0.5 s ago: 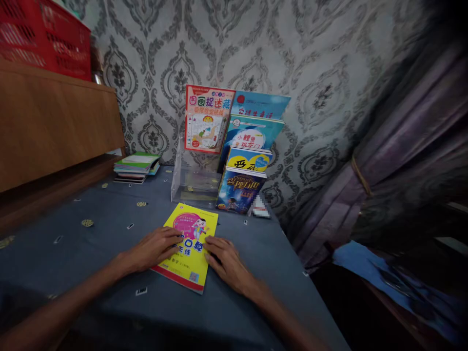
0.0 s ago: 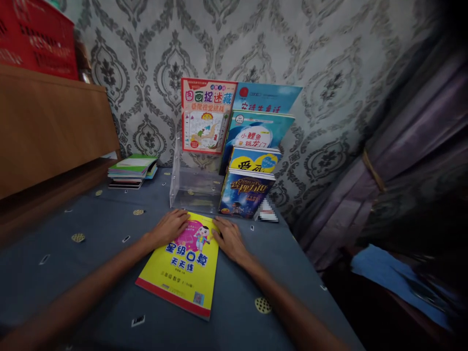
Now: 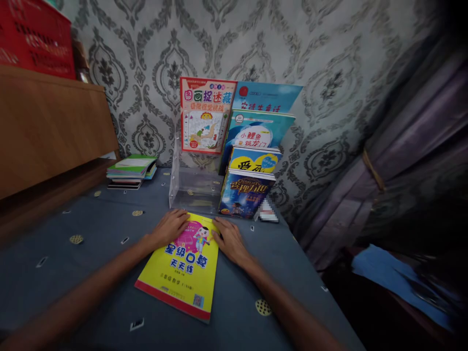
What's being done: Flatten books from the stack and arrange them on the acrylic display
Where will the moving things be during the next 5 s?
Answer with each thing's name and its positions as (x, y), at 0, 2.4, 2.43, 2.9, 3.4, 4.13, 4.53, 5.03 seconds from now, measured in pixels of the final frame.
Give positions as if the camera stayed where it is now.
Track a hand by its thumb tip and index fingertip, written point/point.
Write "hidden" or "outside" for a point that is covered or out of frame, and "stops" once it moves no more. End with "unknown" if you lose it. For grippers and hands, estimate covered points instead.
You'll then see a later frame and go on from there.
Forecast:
yellow math workbook: (184, 260) (200, 233) (201, 235) (210, 242) (213, 245) (204, 225) (200, 151) (199, 87)
left hand: (188, 223)/(191, 219) (178, 181)/(187, 198) unknown
right hand: (214, 231)/(210, 222) (227, 202)/(213, 218) (226, 203)/(211, 219) (230, 228)/(220, 229) (234, 237)/(223, 238) (228, 225)/(229, 233) (226, 161)/(225, 167) (231, 103)/(227, 107)

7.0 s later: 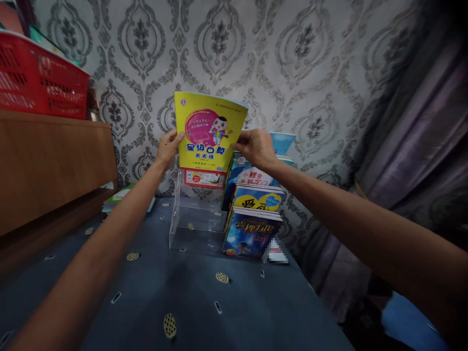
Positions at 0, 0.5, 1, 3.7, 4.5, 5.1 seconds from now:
yellow math workbook: (207, 135) (203, 143) (206, 147) hidden (208, 153) (208, 153)
green book with white text panel: (121, 196) (121, 196) (121, 196) (121, 196) (121, 196) (144, 198)
left hand: (186, 132)/(189, 131) (182, 142)/(185, 140) (187, 145)/(184, 148) unknown
right hand: (233, 143)/(230, 144) (229, 150)/(225, 150) (229, 141)/(232, 128) (250, 195)/(237, 192) (204, 283)/(194, 288) (204, 282)/(195, 288)

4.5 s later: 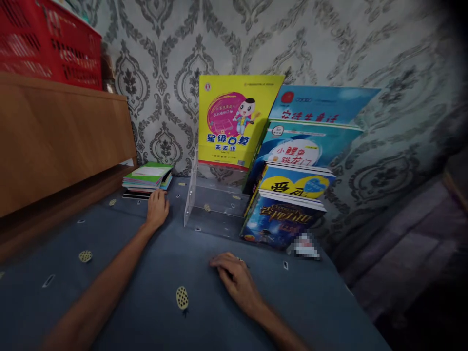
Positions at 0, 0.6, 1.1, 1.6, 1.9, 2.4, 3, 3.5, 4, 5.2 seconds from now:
green book with white text panel: (148, 173) (155, 173) (153, 178) (151, 192) (151, 209) (151, 229) (146, 237) (143, 278) (154, 341) (239, 306)
left hand: (166, 199)/(168, 193) (160, 191)/(153, 176) (151, 192)/(155, 187) (160, 202)/(156, 203) (161, 220)/(155, 221) (158, 219)/(154, 218) (151, 224)/(149, 213) (152, 252)/(152, 234) (168, 289)/(175, 259) (237, 279)/(248, 275)
right hand: (219, 265)/(208, 269) (219, 265)/(209, 269) (219, 268)/(207, 269) (218, 268)/(207, 271) (218, 268)/(207, 270) (218, 269)/(206, 271) (217, 273)/(205, 274) (218, 279)/(206, 278) (223, 277)/(210, 272) (252, 273)/(242, 258)

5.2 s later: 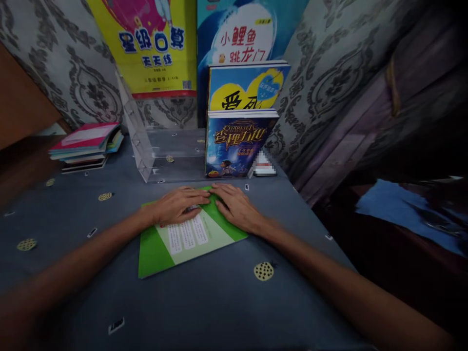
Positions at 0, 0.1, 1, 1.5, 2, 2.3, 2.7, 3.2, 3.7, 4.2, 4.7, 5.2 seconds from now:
left hand: (201, 211)/(212, 204) (201, 210)/(211, 204) (184, 212)/(193, 201) (158, 210)/(156, 215) (185, 205)/(183, 204) (211, 197)/(215, 189) (213, 197)/(218, 188) (218, 203)/(223, 193) (221, 210)/(225, 201) (225, 217)/(228, 209) (227, 222)/(230, 214) (232, 232)/(233, 226)
right hand: (217, 202)/(207, 192) (217, 202)/(208, 192) (216, 203)/(207, 194) (216, 202)/(206, 194) (224, 196)/(213, 187) (228, 194)/(216, 186) (228, 195)/(216, 187) (228, 194)/(217, 189) (232, 199)/(220, 193) (235, 200)/(222, 195) (238, 206)/(225, 202) (241, 213)/(226, 209)

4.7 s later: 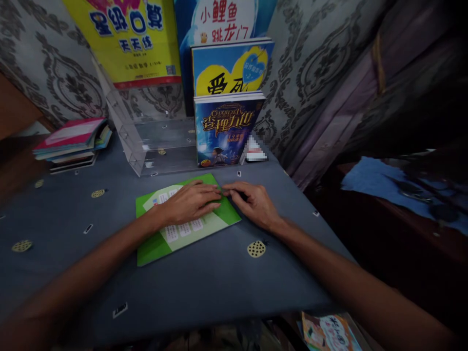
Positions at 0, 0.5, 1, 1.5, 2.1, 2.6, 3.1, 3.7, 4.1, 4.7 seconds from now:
green book with white text panel: (186, 216) (185, 217) (184, 213) (185, 218) (187, 232) (189, 215) stops
left hand: (221, 207)/(223, 200) (225, 216)/(227, 210) (231, 231)/(235, 229) (207, 203)/(213, 191) (193, 199)/(184, 196) (182, 187)/(175, 186) (179, 181)/(177, 181) (206, 183)/(213, 175) (205, 184)/(211, 176) (202, 188)/(213, 186)
right hand: (231, 192)/(218, 189) (233, 197)/(219, 195) (234, 202)/(220, 200) (231, 205)/(218, 194) (232, 198)/(221, 192) (219, 187)/(208, 182) (212, 184)/(203, 179) (217, 185)/(206, 183) stops

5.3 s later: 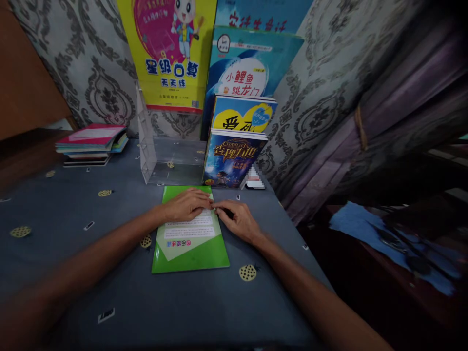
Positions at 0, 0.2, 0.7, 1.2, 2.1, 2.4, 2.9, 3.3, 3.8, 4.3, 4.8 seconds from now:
left hand: (203, 208)/(214, 211) (205, 209)/(215, 212) (206, 209)/(214, 210) (205, 212)/(212, 216) (207, 215)/(214, 217) (206, 218)/(216, 219) (209, 221)/(214, 222) (210, 222)/(216, 223) (211, 231)/(217, 227) (212, 244)/(219, 228) (214, 249)/(220, 232)
right hand: (218, 209)/(209, 208) (218, 209)/(209, 208) (218, 210)/(210, 210) (218, 211)/(212, 216) (219, 213)/(215, 220) (219, 214)/(215, 221) (219, 215)/(217, 224) (220, 217)/(217, 225) (219, 220)/(217, 229) (223, 229)/(218, 236) (222, 231)/(220, 239)

